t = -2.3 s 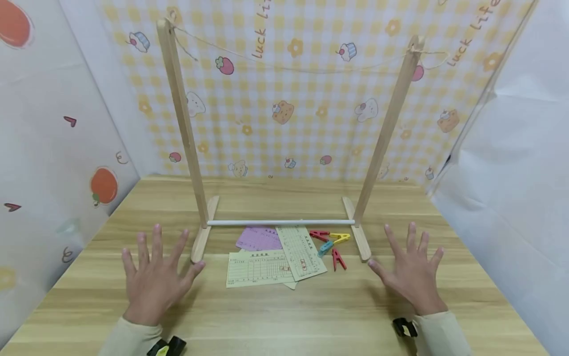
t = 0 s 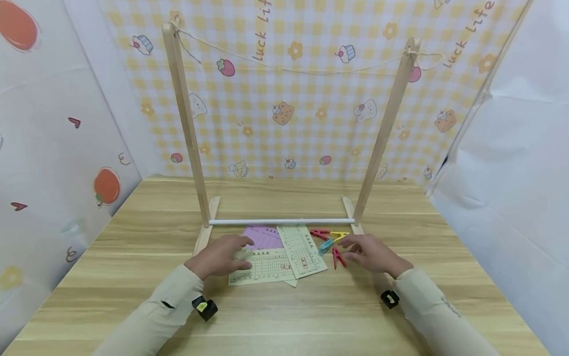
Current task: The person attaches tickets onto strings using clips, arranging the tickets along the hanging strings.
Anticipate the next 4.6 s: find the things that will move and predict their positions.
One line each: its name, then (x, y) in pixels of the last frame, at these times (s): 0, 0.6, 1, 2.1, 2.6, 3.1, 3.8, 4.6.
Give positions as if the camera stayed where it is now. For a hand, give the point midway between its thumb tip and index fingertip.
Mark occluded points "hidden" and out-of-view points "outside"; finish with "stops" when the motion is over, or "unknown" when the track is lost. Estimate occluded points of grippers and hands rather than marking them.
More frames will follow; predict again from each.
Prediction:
pale green paper ticket: (261, 267) (262, 266) (261, 266) (261, 268) (260, 266) (259, 273) (254, 277) (250, 270)
left hand: (248, 257) (254, 265) (254, 266) (250, 270) (252, 263) (248, 260) (240, 264) (237, 257)
right hand: (339, 253) (338, 257) (336, 260) (330, 265) stops

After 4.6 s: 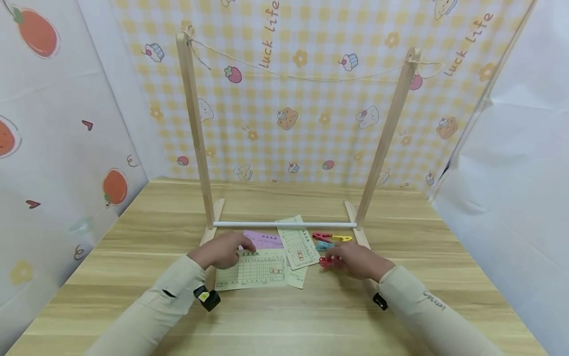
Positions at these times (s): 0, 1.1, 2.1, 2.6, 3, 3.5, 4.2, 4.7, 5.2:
pale green paper ticket: (252, 269) (258, 250) (262, 234) (262, 220) (265, 209) (266, 200) (264, 193) (261, 185) (262, 177)
red plastic clip: (328, 261) (323, 245) (315, 231) (311, 224) (309, 218) (306, 212) (301, 203) (295, 193) (291, 182)
left hand: (239, 256) (243, 240) (246, 228) (244, 219) (245, 210) (244, 204) (243, 198) (240, 189) (240, 182)
right hand: (328, 266) (317, 251) (308, 238) (304, 231) (302, 226) (300, 221) (294, 210) (290, 200) (287, 188)

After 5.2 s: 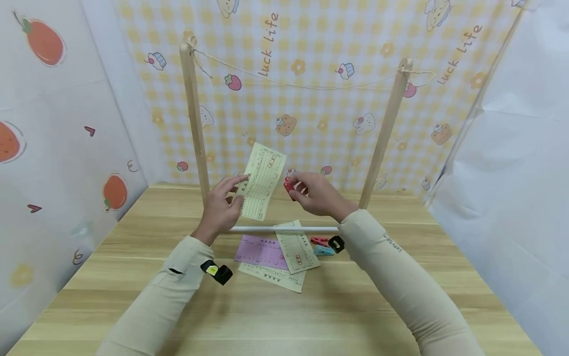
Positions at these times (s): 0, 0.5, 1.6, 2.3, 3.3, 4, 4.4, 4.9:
pale green paper ticket: (261, 181) (260, 174) (256, 158) (254, 148) (250, 137) (244, 127) (236, 120) (234, 118)
red plastic clip: (290, 186) (289, 178) (288, 157) (290, 142) (289, 126) (282, 115) (279, 107) (278, 99)
left hand: (240, 186) (239, 181) (235, 167) (232, 158) (229, 148) (221, 139) (215, 131) (212, 132)
right hand: (285, 191) (283, 182) (284, 159) (284, 139) (282, 121) (273, 108) (270, 100) (267, 90)

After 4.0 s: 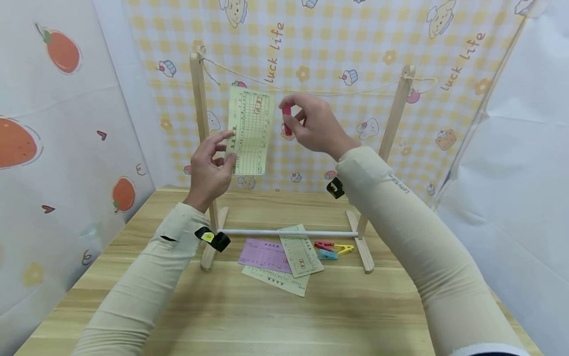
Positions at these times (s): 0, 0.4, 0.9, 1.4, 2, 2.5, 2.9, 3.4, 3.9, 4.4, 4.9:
pale green paper ticket: (250, 132) (243, 125) (241, 122) (239, 119) (237, 112) (235, 110) (235, 112) (232, 113) stops
red plastic clip: (287, 120) (284, 113) (283, 104) (281, 94) (275, 86) (268, 80) (266, 74) (260, 65) (249, 62) (239, 60) (234, 62)
left hand: (228, 143) (222, 136) (220, 136) (216, 133) (215, 124) (212, 122) (212, 124) (211, 127) stops
right hand: (279, 113) (276, 106) (273, 96) (271, 82) (266, 73) (260, 68) (260, 58) (254, 55) (246, 49) (236, 46) (231, 49)

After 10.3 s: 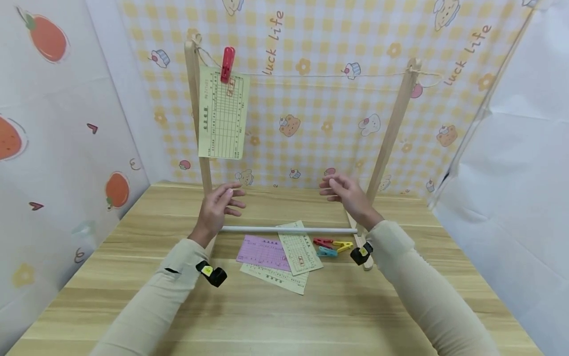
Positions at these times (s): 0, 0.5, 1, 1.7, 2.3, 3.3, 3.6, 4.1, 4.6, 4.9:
purple paper ticket: (264, 252) (264, 252) (264, 252) (267, 254) (268, 257) (268, 256) (269, 256) (266, 255) (267, 261) (265, 264)
blue plastic clip: (327, 252) (327, 252) (327, 252) (327, 252) (323, 257) (325, 260) (325, 259) (322, 258) (316, 258) (312, 256)
left hand: (233, 187) (249, 212) (253, 234) (259, 254) (256, 258) (257, 257) (257, 255) (259, 254) (260, 253) (253, 253)
right hand: (323, 180) (324, 205) (321, 231) (320, 247) (319, 255) (320, 262) (319, 262) (316, 261) (310, 259) (308, 260)

